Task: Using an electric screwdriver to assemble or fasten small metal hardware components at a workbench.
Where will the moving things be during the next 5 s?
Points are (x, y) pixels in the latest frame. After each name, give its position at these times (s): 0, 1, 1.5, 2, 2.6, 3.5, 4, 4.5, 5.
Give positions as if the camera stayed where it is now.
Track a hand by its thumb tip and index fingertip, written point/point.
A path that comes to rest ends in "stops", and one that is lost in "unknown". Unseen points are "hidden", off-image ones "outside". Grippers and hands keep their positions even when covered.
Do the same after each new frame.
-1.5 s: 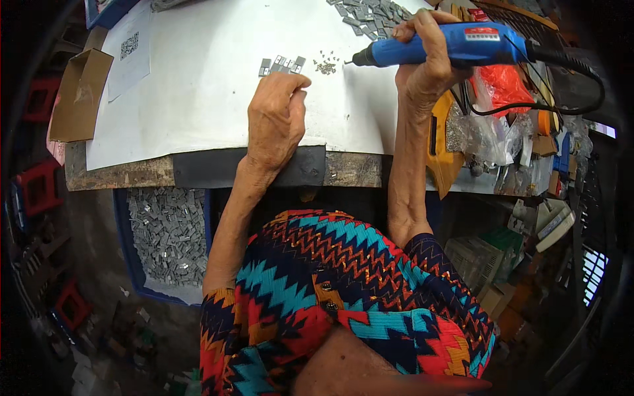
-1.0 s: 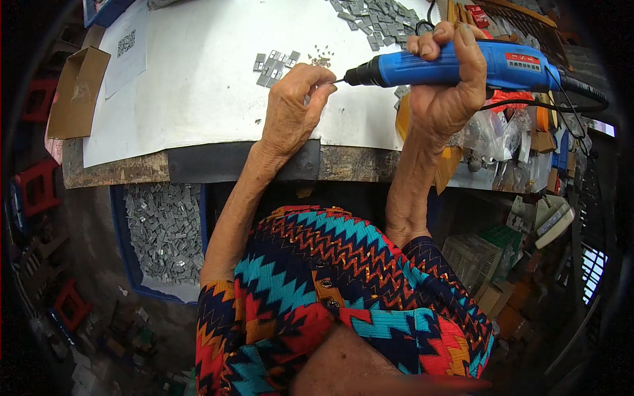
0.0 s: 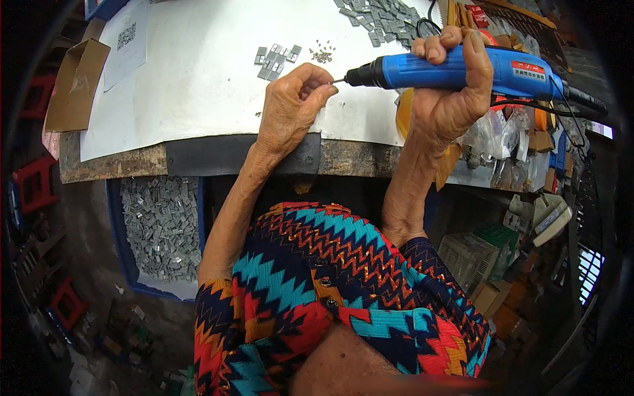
blue electric screwdriver: (454, 70) (452, 73) (451, 75) (456, 80) (461, 92) (451, 94) (450, 96) (453, 103) (439, 79)
small gray metal plate: (293, 53) (293, 53) (293, 53) (293, 53) (295, 52) (289, 77) (288, 84) (297, 84) (302, 90)
left hand: (334, 90)/(330, 84) (334, 92)/(331, 87) (335, 96)/(335, 91) (339, 100)/(338, 91) (276, 50)/(300, 37) (281, 85)/(293, 69) (289, 96)/(286, 82) (293, 97)/(295, 84) (297, 94)/(299, 82)
right hand: (477, 52)/(470, 39) (472, 52)/(475, 38) (467, 50)/(468, 35) (462, 55)/(464, 39) (461, 66)/(470, 54) (451, 71)/(460, 58) (451, 75)/(462, 62) (452, 78)/(465, 63) (444, 54)/(448, 36)

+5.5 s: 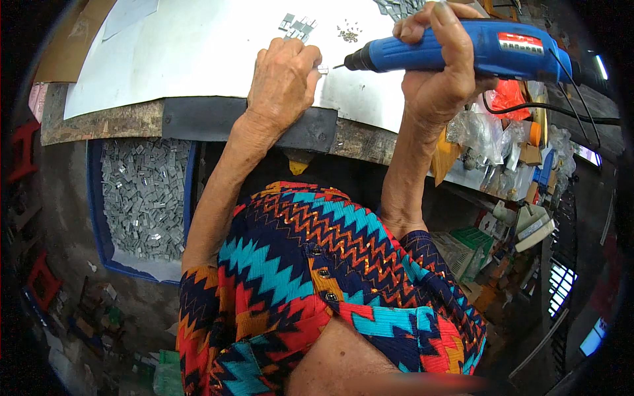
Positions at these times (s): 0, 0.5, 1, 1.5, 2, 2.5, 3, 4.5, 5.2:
blue electric screwdriver: (456, 51) (439, 37) (432, 34) (431, 36) (422, 29) (429, 41) (424, 34) (418, 25) (424, 51)
right hand: (445, 15)/(462, 4) (412, 1)/outside outside (391, 3)/outside (366, 4)/outside (376, 8)/outside (365, 11)/outside (344, 11)/outside (358, 39)/(366, 12)

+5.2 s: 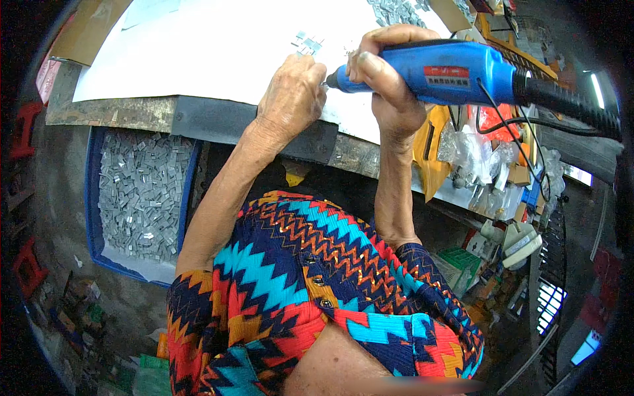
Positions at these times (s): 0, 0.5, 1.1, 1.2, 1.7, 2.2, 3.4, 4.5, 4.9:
blue electric screwdriver: (424, 73) (476, 91) (452, 64) (443, 57) (453, 78) (463, 94) (466, 96) (462, 104) (458, 107)
small gray metal plate: (324, 86) (325, 88) (256, 58) (251, 58) (259, 58) stops
left hand: (320, 84)/(318, 80) (319, 88)/(318, 82) (253, 63)/(257, 54) (240, 65)/(246, 54) (323, 76)/(334, 60) (337, 79)/(336, 73) (338, 84)/(337, 76) (294, 59)/(294, 47) (293, 55)/(289, 49)
right hand: (368, 59)/(378, 35) (483, 82)/(490, 50) (438, 44)/(450, 31) (423, 36)/(436, 22) (447, 60)/(456, 42) (467, 82)/(472, 56) (472, 84)/(477, 59) (469, 91)/(473, 70) (461, 94)/(468, 73)

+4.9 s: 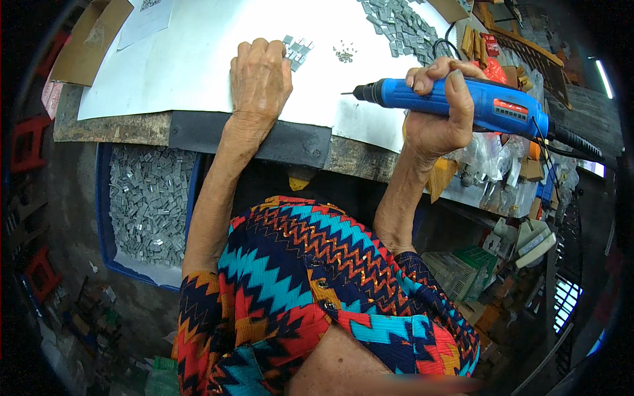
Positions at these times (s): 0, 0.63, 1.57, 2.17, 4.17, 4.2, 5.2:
blue electric screwdriver: (452, 101) (450, 100) (450, 98) (421, 59) (407, 63) (406, 59) (410, 66)
small gray metal plate: hidden (306, 73) (310, 84) (314, 90) (317, 89) (318, 89) (317, 95)
left hand: (283, 61)/(279, 56) (293, 65)/(295, 60) (303, 86)/(308, 74) (306, 89)/(308, 82) (307, 87)/(306, 81) (307, 86)/(308, 81) (314, 92)/(313, 83)
right hand: (454, 87)/(459, 63) (451, 85)/(455, 58) (452, 83)/(458, 57) (393, 32)/(409, 14) (360, 36)/(372, 22) (359, 35)/(371, 21) (349, 58)/(365, 30)

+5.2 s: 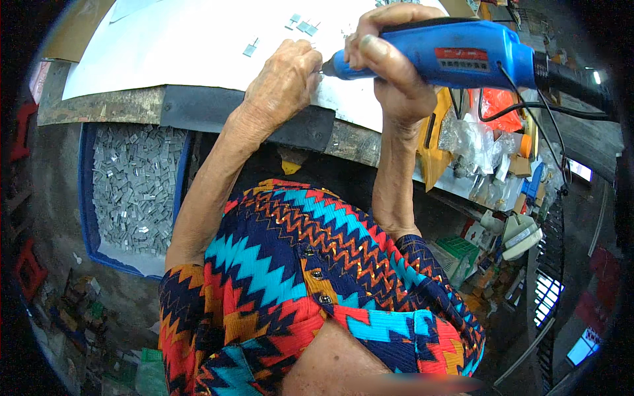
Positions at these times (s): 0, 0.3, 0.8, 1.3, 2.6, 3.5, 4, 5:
blue electric screwdriver: (431, 56) (475, 72) (458, 61) (454, 39) (457, 70) (459, 72) (458, 73) (467, 85)
small gray metal plate: (320, 76) (316, 76) (269, 61) hidden (249, 53) stops
left hand: (316, 74)/(316, 64) (314, 76)/(311, 66) (268, 62)/(270, 52) (257, 58)/(270, 45) (323, 53)/(314, 46) (321, 58)/(317, 51) (320, 59)/(318, 54) (301, 49)/(301, 34)
right hand: (369, 40)/(389, 15) (479, 60)/(480, 21) (448, 36)/(455, 23) (442, 14)/(459, 10) (460, 55)/(474, 30) (467, 60)/(480, 35) (461, 59)/(472, 33) (474, 70)/(488, 49)

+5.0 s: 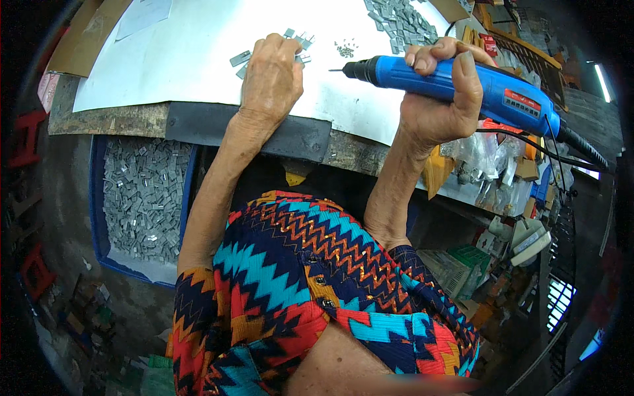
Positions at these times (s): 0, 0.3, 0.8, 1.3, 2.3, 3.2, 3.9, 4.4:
blue electric screwdriver: (454, 86) (454, 85) (432, 59) (409, 42) (406, 39) (395, 28) (410, 59) (459, 88)
small gray metal plate: (302, 59) (304, 60) (311, 76) (312, 76) (314, 76) (315, 77) (316, 83) (306, 79)
left hand: (296, 63)/(295, 49) (299, 63)/(297, 52) (304, 75)/(303, 69) (307, 74)/(304, 69) (305, 72)/(308, 65) (308, 76)/(305, 68) stops
right hand: (458, 70)/(472, 46) (457, 69)/(466, 46) (414, 36)/(420, 17) (373, 16)/outside (365, 12)/outside (324, 21)/(351, 2) (344, 43)/(360, 14) (452, 72)/(457, 36)

